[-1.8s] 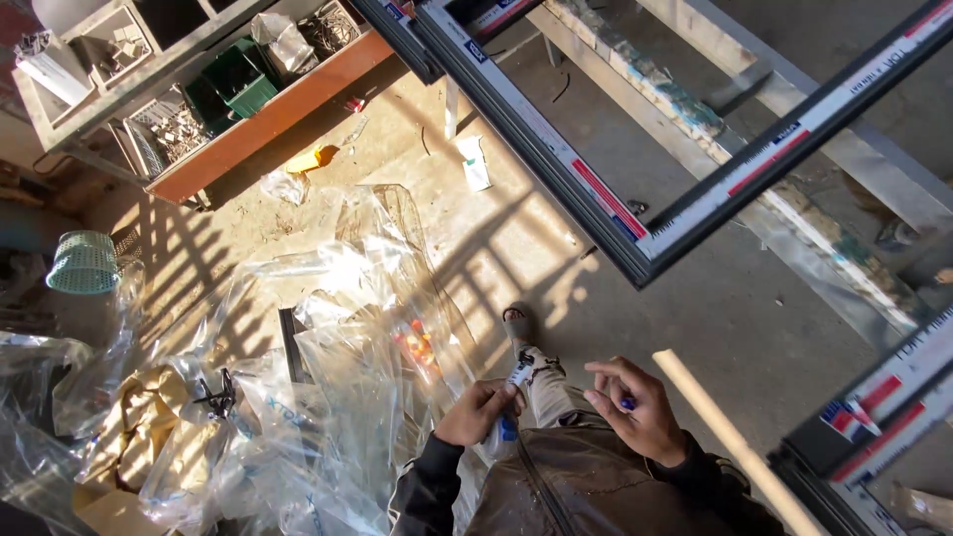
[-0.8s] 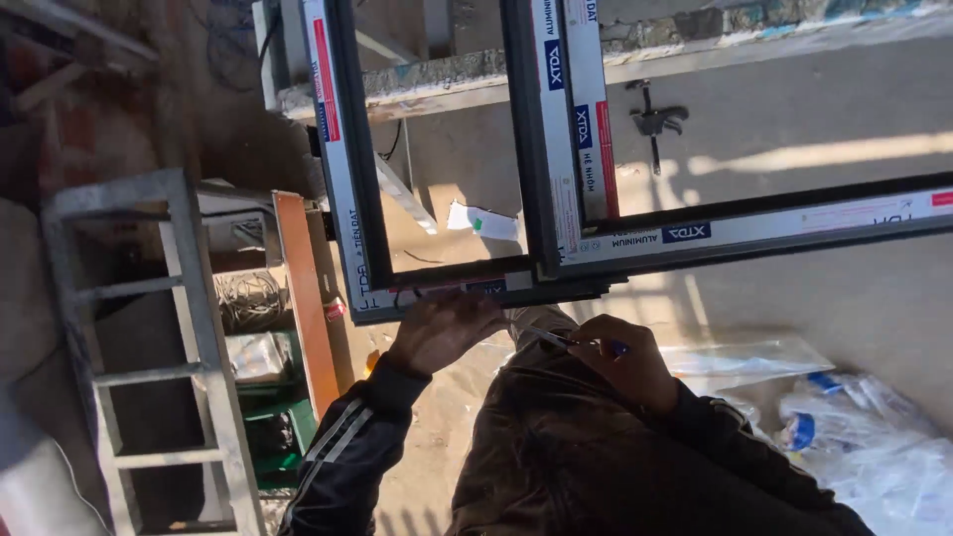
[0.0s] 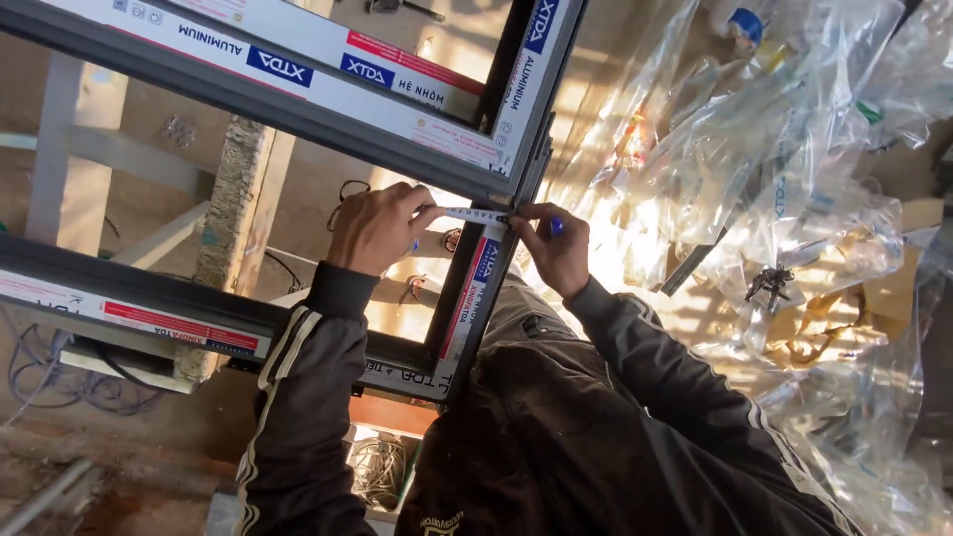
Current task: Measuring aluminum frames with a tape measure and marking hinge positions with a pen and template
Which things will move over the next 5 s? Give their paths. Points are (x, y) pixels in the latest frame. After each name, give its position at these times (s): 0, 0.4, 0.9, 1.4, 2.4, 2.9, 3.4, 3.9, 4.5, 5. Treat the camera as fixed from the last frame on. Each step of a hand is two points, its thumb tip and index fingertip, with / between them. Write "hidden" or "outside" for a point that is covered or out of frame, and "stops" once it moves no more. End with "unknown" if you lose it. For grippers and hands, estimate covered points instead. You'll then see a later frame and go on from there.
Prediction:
tape measure: (390, 232) (329, 235) (241, 214) (245, 196) (243, 196) (243, 197) (249, 203) (308, 242) (308, 254) (279, 254)
blue pen: (548, 225) (591, 278) (400, 258) (377, 243) (349, 241) (355, 240) (426, 286) (648, 403) (665, 452) outside
left hand: (439, 209)/(422, 216) (375, 210)/(358, 211) (283, 186)/(270, 186) (281, 175)/(270, 173) (272, 176)/(264, 179) (275, 177)/(266, 180) (290, 187)/(277, 184) (335, 200)/(316, 208) (336, 215)/(315, 213) (316, 220)/(301, 217)
right hand: (511, 220)/(518, 214) (587, 243)/(560, 212) (366, 232)/(366, 218) (340, 215)/(345, 214) (319, 212)/(320, 216) (324, 210)/(327, 214) (396, 253)/(405, 249) (637, 369)/(634, 371) (653, 421)/(649, 418) (521, 512)/(519, 506)

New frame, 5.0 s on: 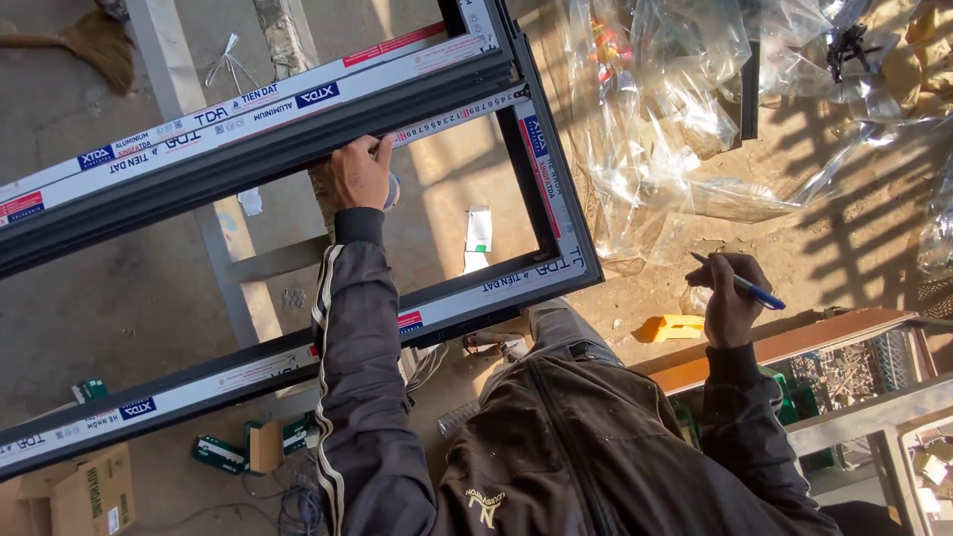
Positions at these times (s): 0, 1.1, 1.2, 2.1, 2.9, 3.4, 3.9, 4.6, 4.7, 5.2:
tape measure: (383, 186) (442, 350) (374, 420) (259, 483) (19, 435) outside outside outside outside hidden
blue pen: (742, 283) hidden hidden (216, 409) (102, 240) (192, 273) outside outside outside outside
left hand: (388, 136)/(380, 148) (417, 309)/(441, 312) (346, 379)/(370, 386) (220, 453)/(256, 449) outside outside outside outside outside outside
right hand: (713, 250)/(710, 252) (655, 71)/(643, 67) (573, 148)/(562, 141) (211, 432)/(240, 420) (91, 250)/(92, 258) (173, 272)/(194, 277) outside outside outside outside

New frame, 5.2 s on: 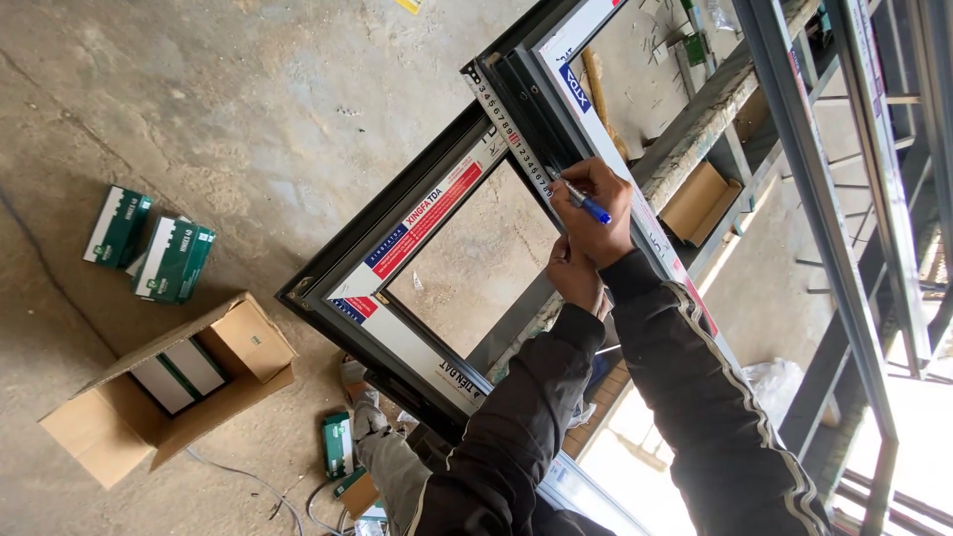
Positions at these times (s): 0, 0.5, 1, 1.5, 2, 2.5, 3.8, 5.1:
tape measure: hidden hidden hidden (590, 261) (529, 255) (570, 297) (609, 364) hidden
blue pen: (581, 199) (591, 199) (590, 199) (649, 249) (713, 454) (696, 435) (650, 382) (604, 368)
left hand: (578, 229)/(579, 222) (583, 233)/(589, 226) (581, 235)/(587, 228) (556, 223)/(561, 222) (503, 226)/(511, 222) (551, 267)/(545, 259) (617, 344)/(619, 337) (511, 329)/(518, 322)
right hand: (554, 189)/(561, 175) (565, 184)/(570, 175) (565, 182)/(570, 175) (626, 221)/(633, 218) (702, 421)/(706, 427) (674, 409)/(684, 403) (638, 369)/(647, 369) (595, 361)/(602, 357)

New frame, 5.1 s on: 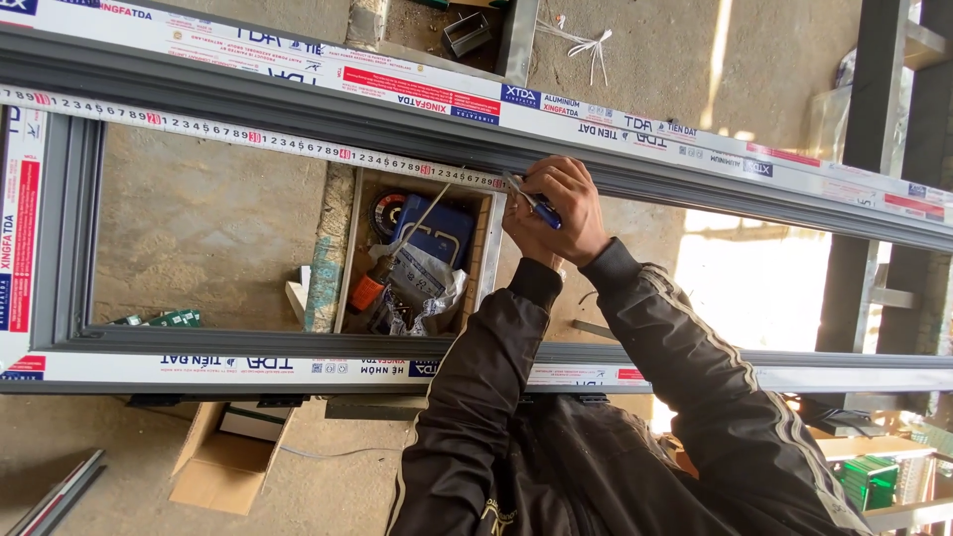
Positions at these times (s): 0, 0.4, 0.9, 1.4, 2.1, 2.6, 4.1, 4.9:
tape measure: hidden hidden (537, 213) (535, 281) (427, 236) (433, 264) stops
blue pen: (533, 203) (528, 201) (605, 237) (547, 283) (432, 220) (483, 171) (330, 530) hidden
left hand: (455, 221)/(464, 208) (498, 193)/(504, 182) (487, 194)/(491, 178) (462, 252)/(486, 250) (571, 417)/(552, 357) outside outside/(297, 533) (323, 381)/(316, 380)
right hand: (516, 202)/(525, 193) (510, 207)/(521, 191) (600, 213)/(578, 200) (522, 288)/(524, 253) (412, 242)/(430, 215) (460, 162)/(446, 169) outside (551, 407)/(549, 408)

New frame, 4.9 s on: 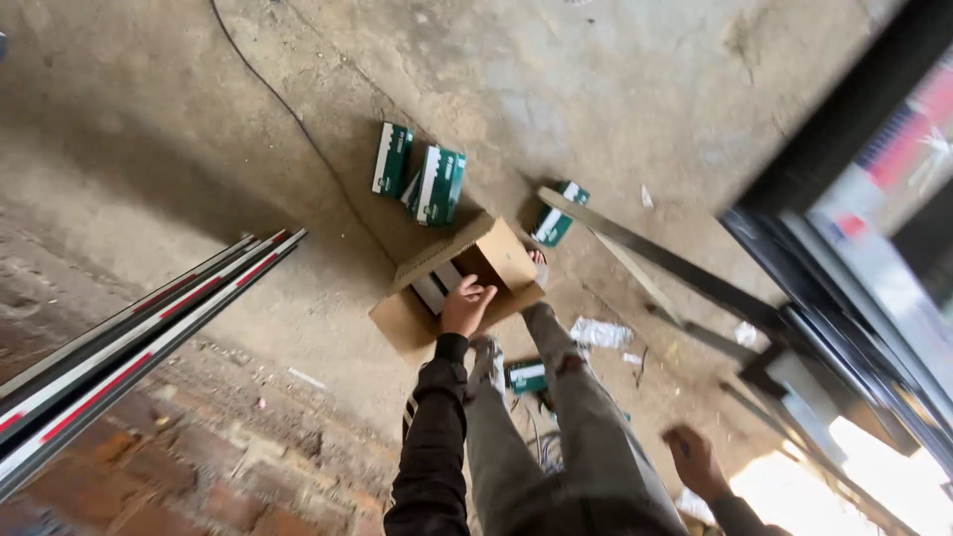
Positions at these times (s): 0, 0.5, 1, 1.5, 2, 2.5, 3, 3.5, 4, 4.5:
blue pen: hidden hidden hidden (555, 362) (665, 379) (747, 404) (796, 347) (810, 303) (732, 167) (800, 402)
green and white hinge box: (439, 186) (448, 192) (434, 211) (572, 370) (735, 426) (848, 435) (914, 357) (849, 283) (718, 235) outside
black metal hinge: hidden hidden hidden hidden hidden (728, 369) (797, 307) (702, 183) (561, 259) (773, 375)
clear plastic hinge bag: hidden hidden hidden hidden hidden (738, 363) (808, 303) (706, 168) (562, 247) (776, 363)
left hand: (497, 287)/(475, 279) (467, 231)/(422, 193) (451, 252)/(403, 213) (523, 390)/(506, 292) (636, 436)/(655, 311) (696, 286)/(724, 223) (920, 257)/(907, 252) (775, 23)/(792, 24) (574, 112)/(584, 128) (831, 242)/(846, 237)

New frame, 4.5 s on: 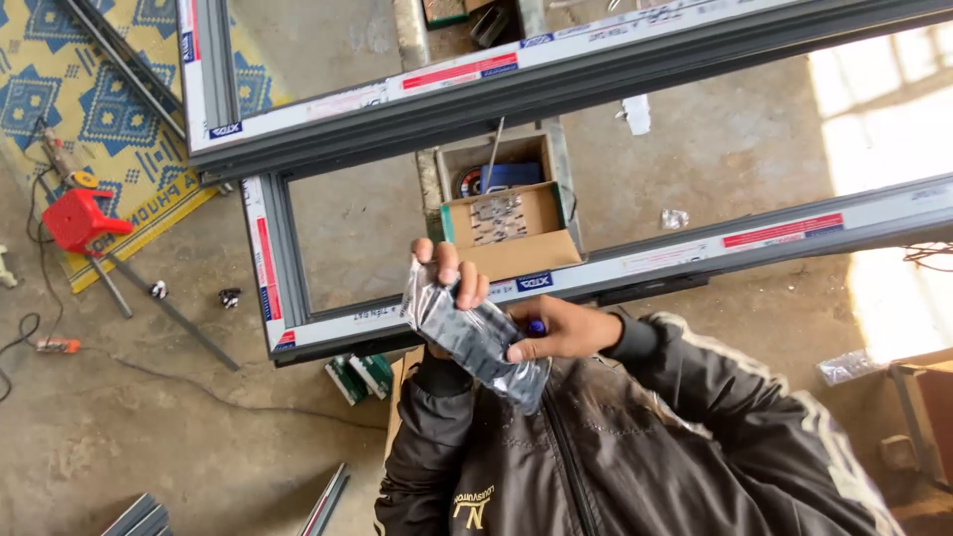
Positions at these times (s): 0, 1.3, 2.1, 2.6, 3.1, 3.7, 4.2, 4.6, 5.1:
blue pen: (535, 328) (632, 392) (651, 426) (686, 380) (844, 374) (671, 317) (575, 308) (473, 304) (449, 323)
black metal hinge: (482, 341) (577, 412) (563, 409) (588, 358) (519, 343) (522, 337) (500, 299) (456, 322) (391, 334)
clear plastic hinge bag: (475, 335) (568, 409) (560, 405) (588, 355) (702, 363) hidden hidden hidden hidden
left hand: (409, 273)/(419, 260) (500, 401)/(513, 382) (510, 369)/(515, 370) (519, 340)/(526, 345) (450, 347)/(457, 355) (447, 311)/(460, 334) (488, 328)/(398, 243) (432, 346)/(442, 311) (398, 328)/(367, 325)
right hand: (500, 353)/(504, 344) (606, 420)/(619, 403) (611, 446)/(630, 437) (650, 382)/(659, 390) (804, 386)/(798, 389) (567, 400)/(561, 301) (571, 328)/(542, 348) (464, 365)/(477, 335) (444, 376)/(426, 309)

